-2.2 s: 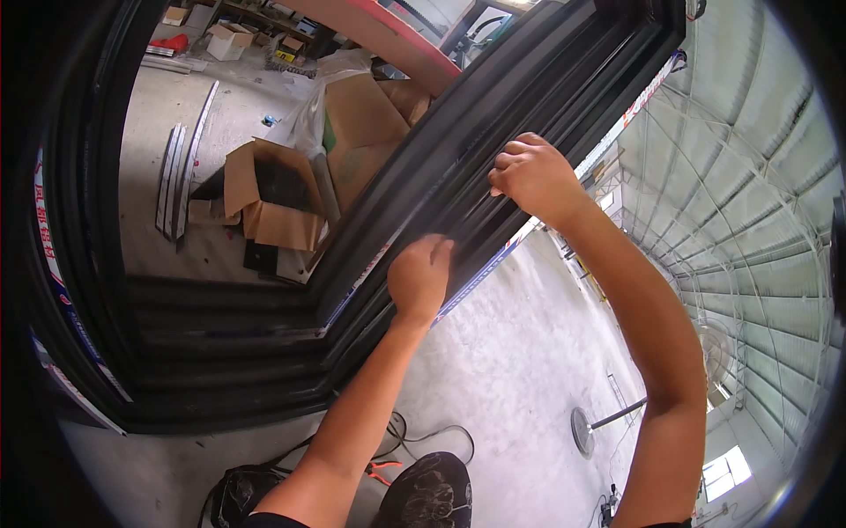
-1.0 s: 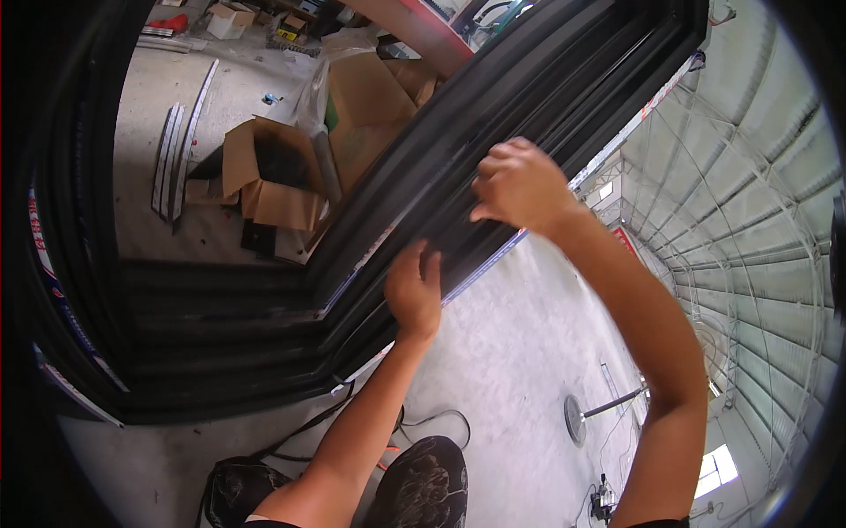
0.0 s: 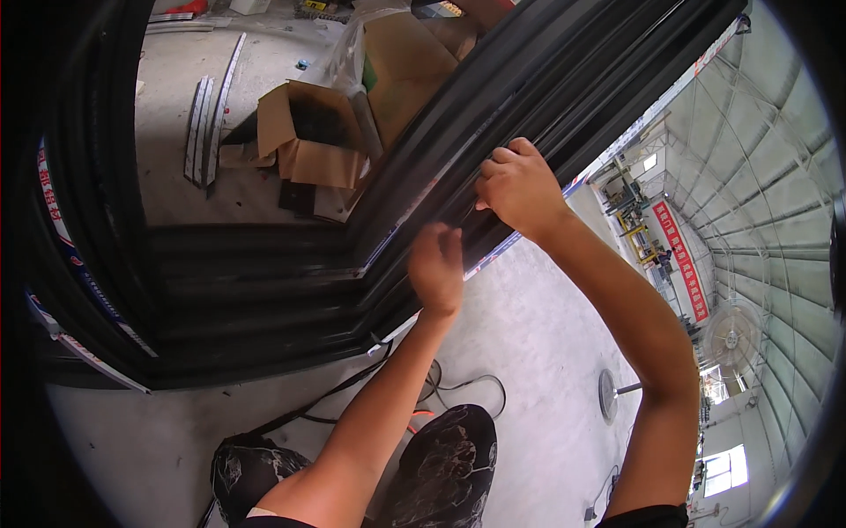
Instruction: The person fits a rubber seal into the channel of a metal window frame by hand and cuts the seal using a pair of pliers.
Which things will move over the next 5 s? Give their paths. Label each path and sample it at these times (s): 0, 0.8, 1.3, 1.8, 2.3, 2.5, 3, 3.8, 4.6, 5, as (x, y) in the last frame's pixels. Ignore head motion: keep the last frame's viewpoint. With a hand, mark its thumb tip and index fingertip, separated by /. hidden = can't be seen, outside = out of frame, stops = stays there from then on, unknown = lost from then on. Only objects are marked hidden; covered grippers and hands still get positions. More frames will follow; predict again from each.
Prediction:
long black rubber seal strip: (465, 220) (416, 266) (395, 277) (381, 292) (368, 311) (359, 307) (346, 334) (366, 359) (363, 374) (355, 382)
left hand: (454, 232)/(443, 231) (403, 284)/(392, 283) (387, 296)/(377, 298) (374, 311)/(365, 310) (370, 331)/(362, 333) (359, 322)/(352, 326) (339, 320)/(336, 327) (364, 375)/(368, 387) (351, 343)/(347, 347) (345, 335)/(348, 343)
right hand: (481, 204)/(488, 194) (450, 235)/(457, 230) (433, 251)/(436, 252) (416, 266)/(419, 264) (402, 276)/(403, 275) (390, 278)/(392, 275) (357, 287)/(357, 277) (372, 300)/(373, 296) (372, 332)/(369, 331) (418, 422)/(418, 418)

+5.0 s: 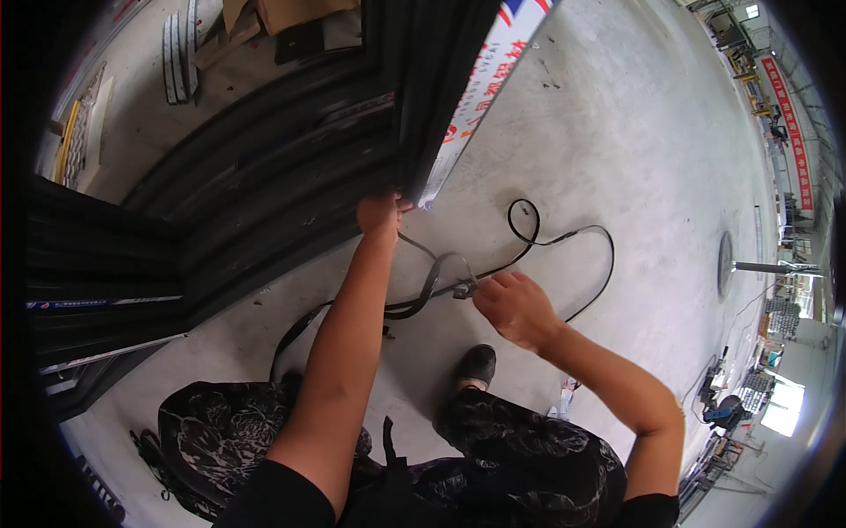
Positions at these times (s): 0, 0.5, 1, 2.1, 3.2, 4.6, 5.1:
orange-handled pliers: (465, 290) (465, 290) (465, 290) (465, 290) (465, 290) (451, 280) (418, 262)
long black rubber seal strip: (416, 247) (406, 249) (406, 253) (419, 238) (433, 220) (418, 212) (422, 207)
left hand: (394, 186)/(401, 196) (381, 188)/(380, 192) (372, 186)/(372, 189) (416, 243)/(415, 237) (425, 220)/(430, 209) (398, 215)/(396, 215) (403, 214)/(399, 215)
right hand: (489, 311)/(489, 305) (458, 284)/(460, 270) (468, 322)/(463, 315) (433, 242)/(430, 237) (438, 228)/(429, 218) (454, 313)/(446, 279) (421, 294)/(416, 257)

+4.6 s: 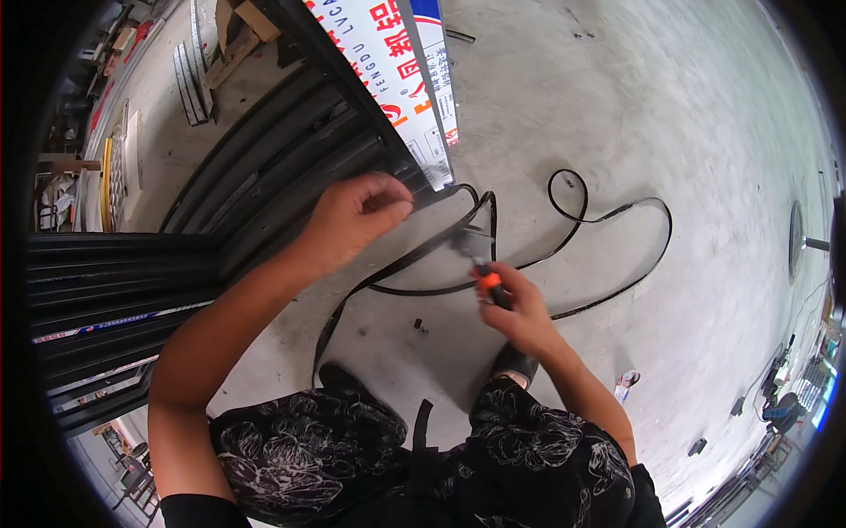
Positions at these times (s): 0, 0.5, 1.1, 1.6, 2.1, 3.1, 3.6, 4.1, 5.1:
orange-handled pliers: (485, 271) (444, 253) (441, 246) (439, 242) (447, 241) (551, 234) stops
long black rubber seal strip: (430, 202) (432, 197) (434, 194) (434, 193) (437, 196) (428, 222) (426, 224) (419, 216) (408, 206)
left hand: (405, 208)/(405, 208) (410, 208)/(406, 209) (406, 207)/(404, 202) (404, 205)/(402, 198) (400, 206)/(398, 199) (407, 213)/(404, 201) (391, 140)/(383, 133) (395, 146)/(385, 140) (401, 154)/(392, 149)
right hand: (486, 309)/(479, 270) (448, 290)/(441, 248) (441, 282)/(441, 247) (437, 281)/(436, 257) (458, 262)/(469, 247) (453, 234)/(465, 229) (433, 240)/(430, 256) (424, 225)/(417, 241) (412, 208)/(401, 212)

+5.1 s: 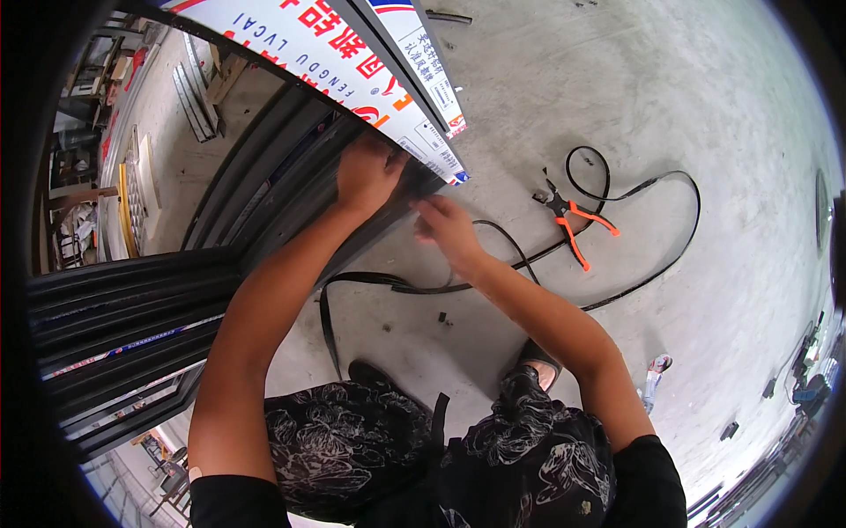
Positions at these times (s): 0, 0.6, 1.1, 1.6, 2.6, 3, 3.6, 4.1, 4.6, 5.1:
long black rubber seal strip: (418, 201) (409, 199) (413, 201) (408, 200) (412, 199) (413, 199) (408, 215) (406, 230) stops
left hand: (404, 150)/(395, 146) (412, 158)/(404, 147) (390, 140)/(382, 136) (389, 135)/(377, 135) (417, 165)/(404, 156) (417, 162)/(404, 151) (405, 174)/(396, 171) (405, 166)/(399, 160) (410, 161)/(402, 152) (404, 227)/(403, 229)
right hand: (422, 202)/(412, 207) (416, 201)/(408, 207) (424, 203)/(414, 208) (419, 200)/(411, 207) (414, 198)/(406, 205) (418, 197)/(408, 203) (424, 243)/(419, 219) (418, 261)/(423, 247) (411, 256)/(411, 244) (409, 263)/(416, 246)

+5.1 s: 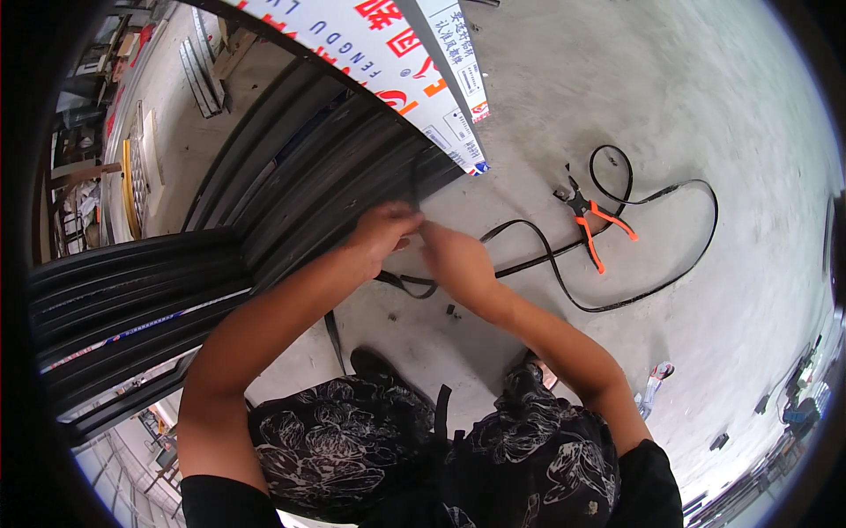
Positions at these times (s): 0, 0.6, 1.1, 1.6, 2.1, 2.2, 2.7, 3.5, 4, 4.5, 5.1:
long black rubber seal strip: (418, 218) (405, 262) (394, 250) (378, 316) (372, 284) (359, 211) (374, 192) (373, 202) (371, 204) (362, 211) (356, 212)
left hand: (418, 214)/(416, 216) (359, 154)/(352, 148) (367, 167)/(366, 169) (375, 251)/(397, 263) (327, 250)/(337, 264) (338, 240)/(338, 253) (340, 230)/(343, 242) (346, 236)/(344, 242) (350, 237)/(347, 241) (346, 234)/(343, 242) (343, 231)/(343, 241)
right hand: (421, 252)/(429, 235) (630, 311)/(633, 315) (531, 288)/(526, 263) (433, 309)/(434, 300) (490, 212)/(479, 211) (459, 190)/(449, 190) (443, 141)/(445, 140) (421, 166)/(420, 158) (406, 172)/(407, 166) (392, 182)/(388, 180) (379, 191)/(375, 189)

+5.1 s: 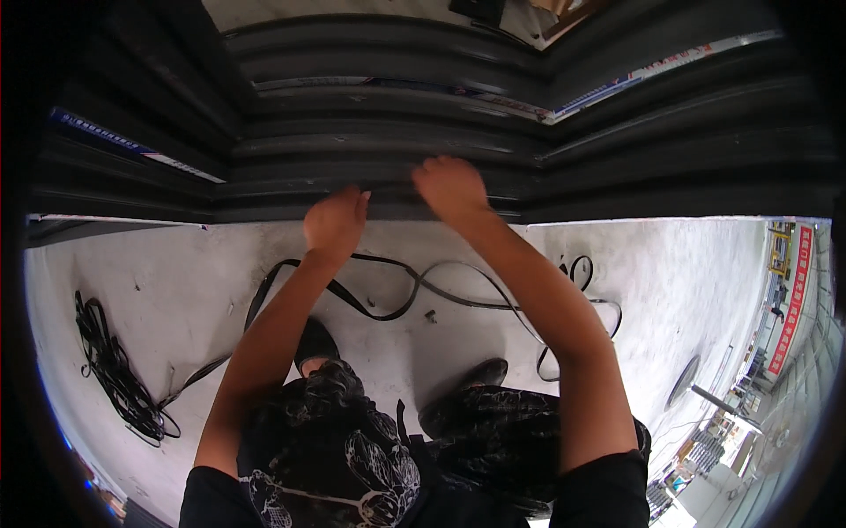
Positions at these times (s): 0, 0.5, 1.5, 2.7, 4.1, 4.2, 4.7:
orange-handled pliers: (549, 318) (549, 318) (549, 318) (549, 318) (549, 318) (549, 318) (556, 297)
long black rubber seal strip: (391, 186) (412, 190) (400, 186) (337, 240) (267, 209) (256, 231) (269, 259)
left hand: (365, 195)/(352, 203) (361, 195)/(349, 203) (365, 192)/(352, 200) (277, 291)/(292, 283) (205, 225)/(200, 222) (203, 233)/(198, 227) (260, 288)/(259, 282)
right hand: (429, 185)/(425, 181) (484, 190)/(486, 189) (447, 182)/(451, 181) (441, 183)/(446, 183) (447, 185)/(454, 184) (454, 199)/(457, 197) (545, 297)/(565, 282)

